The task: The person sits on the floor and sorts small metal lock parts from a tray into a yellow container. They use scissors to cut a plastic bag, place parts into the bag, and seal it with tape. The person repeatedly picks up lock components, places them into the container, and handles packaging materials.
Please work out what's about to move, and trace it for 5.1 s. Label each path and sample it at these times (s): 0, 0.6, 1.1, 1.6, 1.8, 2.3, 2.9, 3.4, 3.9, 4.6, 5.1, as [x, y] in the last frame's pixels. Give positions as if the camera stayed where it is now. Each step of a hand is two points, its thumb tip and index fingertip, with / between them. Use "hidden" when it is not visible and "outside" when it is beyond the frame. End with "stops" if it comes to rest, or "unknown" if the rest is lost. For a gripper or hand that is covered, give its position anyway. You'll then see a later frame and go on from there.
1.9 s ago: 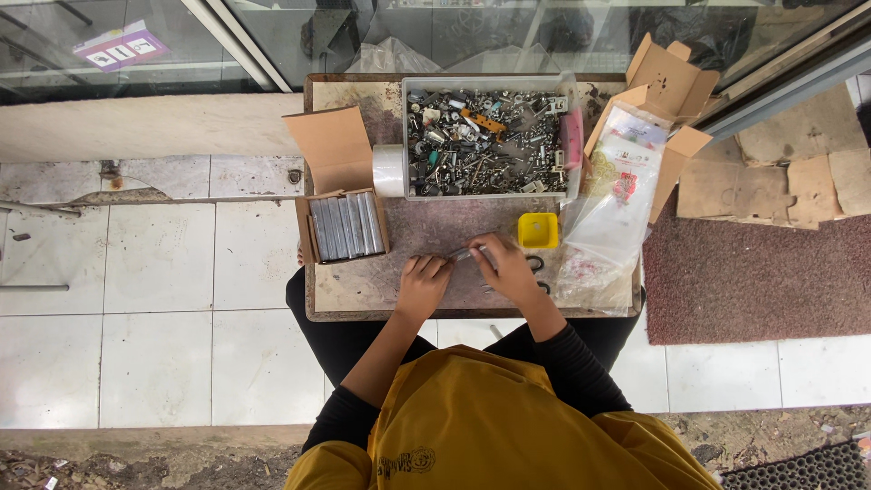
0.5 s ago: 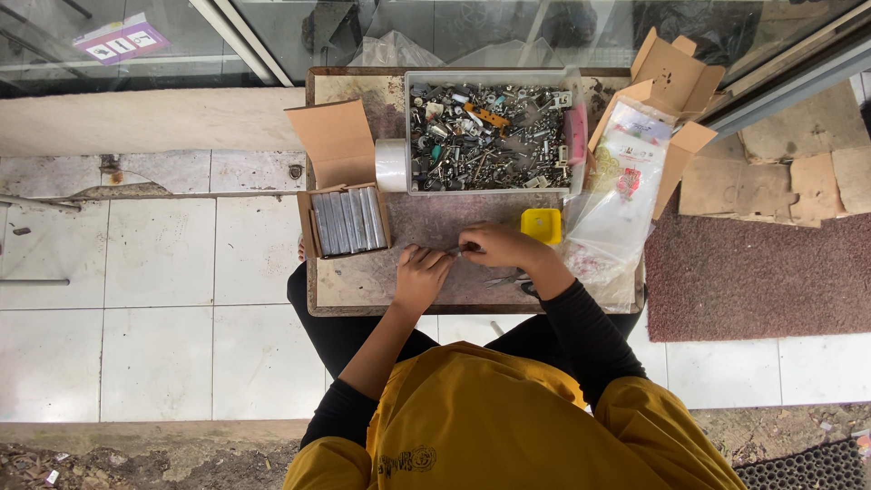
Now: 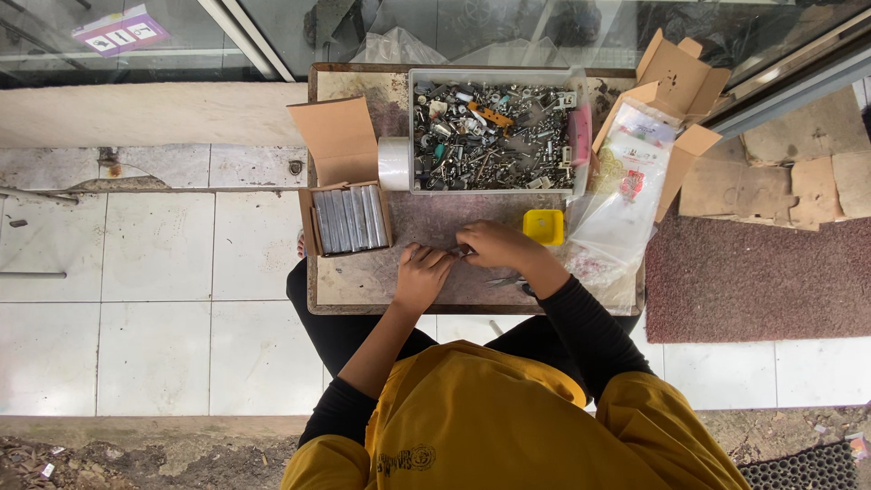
plastic-wrapped metal bar: [457, 252] [460, 250] [457, 251] [456, 249] [453, 262] [438, 243] [402, 228] stops
clear plastic bag: hidden hidden hidden hidden hidden hidden hidden hidden [602, 246] [625, 241] [686, 233]
left hand: [450, 257]/[451, 256] [446, 252]/[446, 255] [453, 256]/[449, 258] [445, 250]/[447, 248] [437, 239]/[441, 238] [402, 262]/[409, 256] [400, 278]/[406, 272] [414, 274]/[420, 270] [431, 274]/[438, 268] [622, 244]/[632, 180] [604, 230]/[601, 228]
right hand: [468, 259]/[468, 251] [465, 249]/[468, 238] [467, 252]/[465, 251] [474, 251]/[474, 242] [464, 264]/[465, 243] [448, 239]/[449, 227] [408, 251]/[410, 220] [416, 254]/[412, 229] [617, 227]/[640, 216] [658, 223]/[653, 221] [776, 254]/[770, 250]

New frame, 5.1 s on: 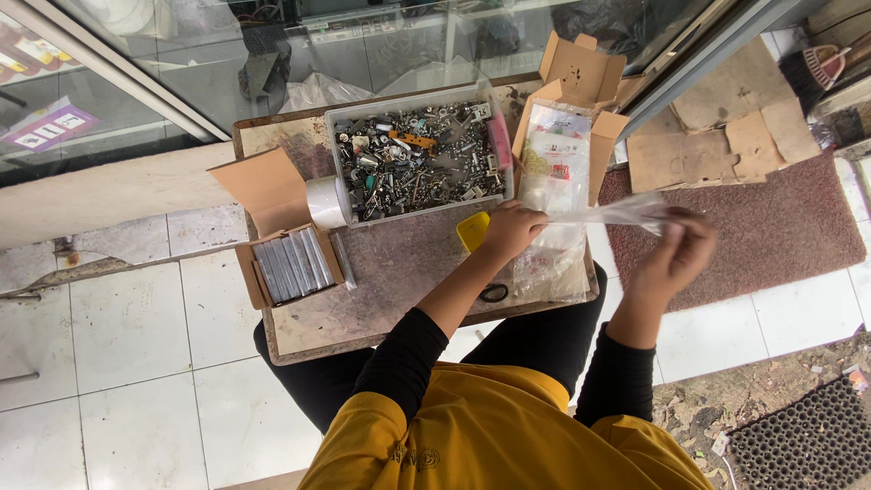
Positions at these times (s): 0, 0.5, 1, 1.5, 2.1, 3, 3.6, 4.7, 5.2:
clear plastic bag: [608, 214] [552, 242] [405, 271] [410, 266] [414, 269] [410, 279] stops
small yellow container: [475, 231] [475, 231] [475, 231] [475, 231] [454, 232] [420, 261] stops
left hand: [544, 224]/[541, 223] [532, 365]/[522, 245] [401, 261]/[394, 262] [419, 276]/[414, 256] [434, 306]/[417, 262] [421, 304]/[393, 262] [436, 313]/[424, 290] [435, 317]/[424, 311] [434, 319]/[426, 310]
right hand: [678, 219]/[674, 217] [605, 241]/[622, 240] [436, 314]/[453, 265] [446, 293]/[441, 277] [469, 249]/[471, 245] [468, 167]/[471, 157] [469, 154]/[469, 144] [495, 184]/[501, 179] [485, 181]/[481, 176]

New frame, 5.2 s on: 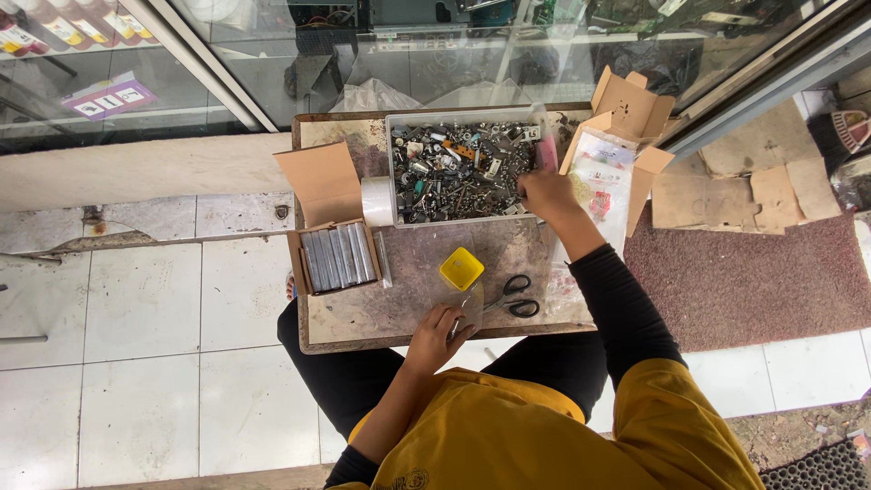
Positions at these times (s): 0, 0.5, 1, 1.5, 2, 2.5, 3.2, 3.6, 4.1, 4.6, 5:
left hand: [469, 326]/[463, 317] [470, 328]/[464, 321] [471, 328]/[465, 322] [470, 331]/[464, 324] [467, 338]/[465, 330] [466, 311]/[454, 298] [470, 290]/[443, 264] [469, 292]/[442, 266] [447, 262]/[446, 247] [478, 217]/[480, 211] [442, 198]/[427, 167]
right hand: [527, 200]/[524, 195] [516, 209]/[522, 205] [511, 188]/[508, 182] [514, 194]/[513, 192] [476, 224]/[472, 217] [496, 226]/[488, 223] [484, 210]/[489, 200] [493, 198]/[493, 185] [515, 191]/[513, 178] [501, 190]/[505, 177] [542, 180]/[543, 167]

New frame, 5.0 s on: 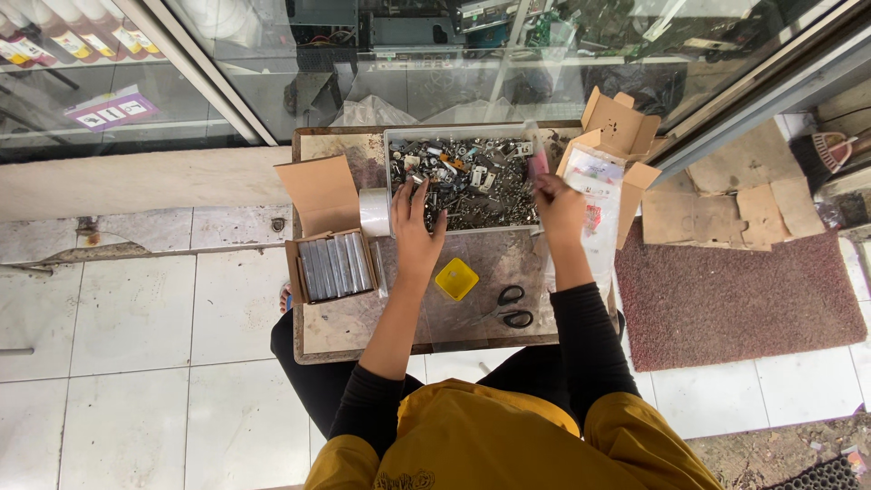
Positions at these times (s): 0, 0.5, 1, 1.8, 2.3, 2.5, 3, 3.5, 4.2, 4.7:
clump of small metal parts: hidden hidden hidden [525, 196] [505, 186] [502, 188] [467, 237] [448, 234] [450, 235] [459, 210]
left hand: [439, 209]/[425, 178] [440, 249]/[432, 225] [446, 254]/[442, 233] [468, 239]/[471, 230] [490, 221]/[485, 226] [456, 202]/[449, 217] [458, 229]/[458, 223] [434, 225]/[432, 226] [438, 228]/[437, 227] [440, 204]/[433, 198]
right hand: [535, 193]/[537, 181] [523, 200]/[523, 192] [519, 205]/[519, 200] [527, 191]/[531, 183] [508, 188]/[514, 185] [510, 189]/[516, 186] [474, 230]/[474, 218] [460, 235]/[459, 230] [457, 218]/[453, 225] [471, 192]/[468, 202]

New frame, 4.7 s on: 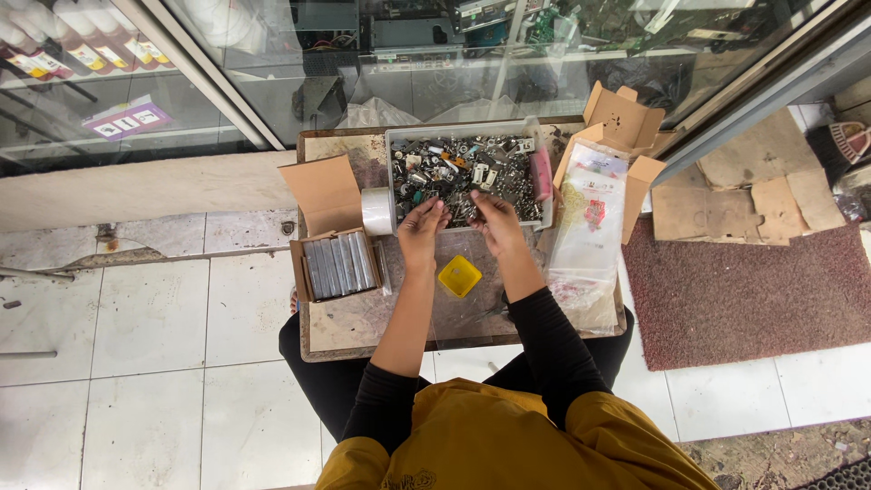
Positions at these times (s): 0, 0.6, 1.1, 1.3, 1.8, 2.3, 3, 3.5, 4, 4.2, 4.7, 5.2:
clump of small metal parts: [461, 208] [478, 185] [460, 271] [455, 282] [455, 292] [464, 285] [458, 277] [447, 290] [443, 287] [443, 288] [429, 283] [436, 281]
left hand: [443, 203]/[435, 197] [457, 209]/[448, 193] [440, 280]/[442, 271] [441, 284]/[439, 273] [441, 286]/[440, 283] [450, 278]/[445, 277] [444, 284]/[443, 274] [440, 283]/[446, 284] [435, 279]/[440, 282] [435, 280]/[441, 282] [420, 277]/[426, 278] [428, 277]/[431, 277]
right hand: [473, 190]/[470, 200] [487, 177]/[483, 183] [457, 255]/[459, 269] [452, 268]/[453, 280] [451, 278]/[451, 287] [467, 268]/[468, 278] [480, 262]/[465, 265] [458, 285]/[455, 282] [454, 286]/[448, 279] [453, 285]/[448, 281] [465, 268]/[454, 258] [441, 288]/[440, 277]

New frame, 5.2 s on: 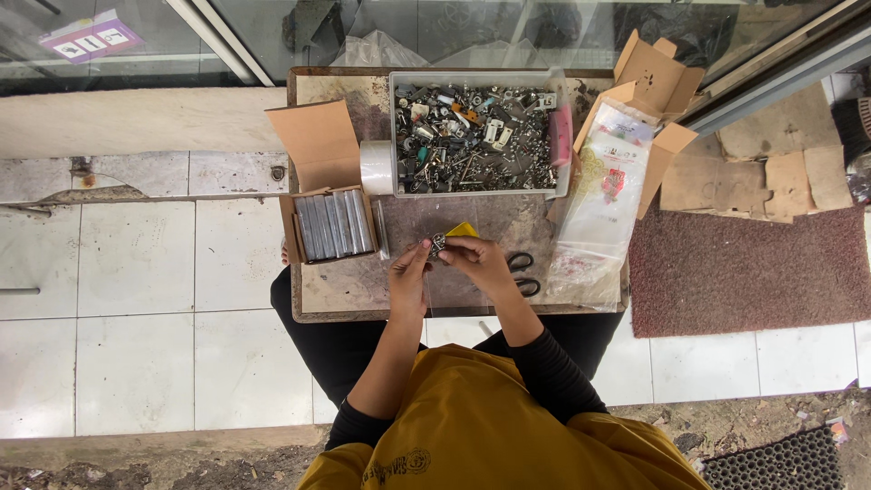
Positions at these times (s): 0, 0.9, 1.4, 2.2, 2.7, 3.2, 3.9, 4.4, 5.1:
right hand: [442, 255]/[441, 243] [447, 249]/[445, 241] [444, 249]/[443, 250] [465, 235]/[464, 223] [438, 257]/[442, 248] [448, 249]/[439, 246] [461, 243]/[456, 232] [443, 250]/[451, 245] [454, 244]/[449, 247]

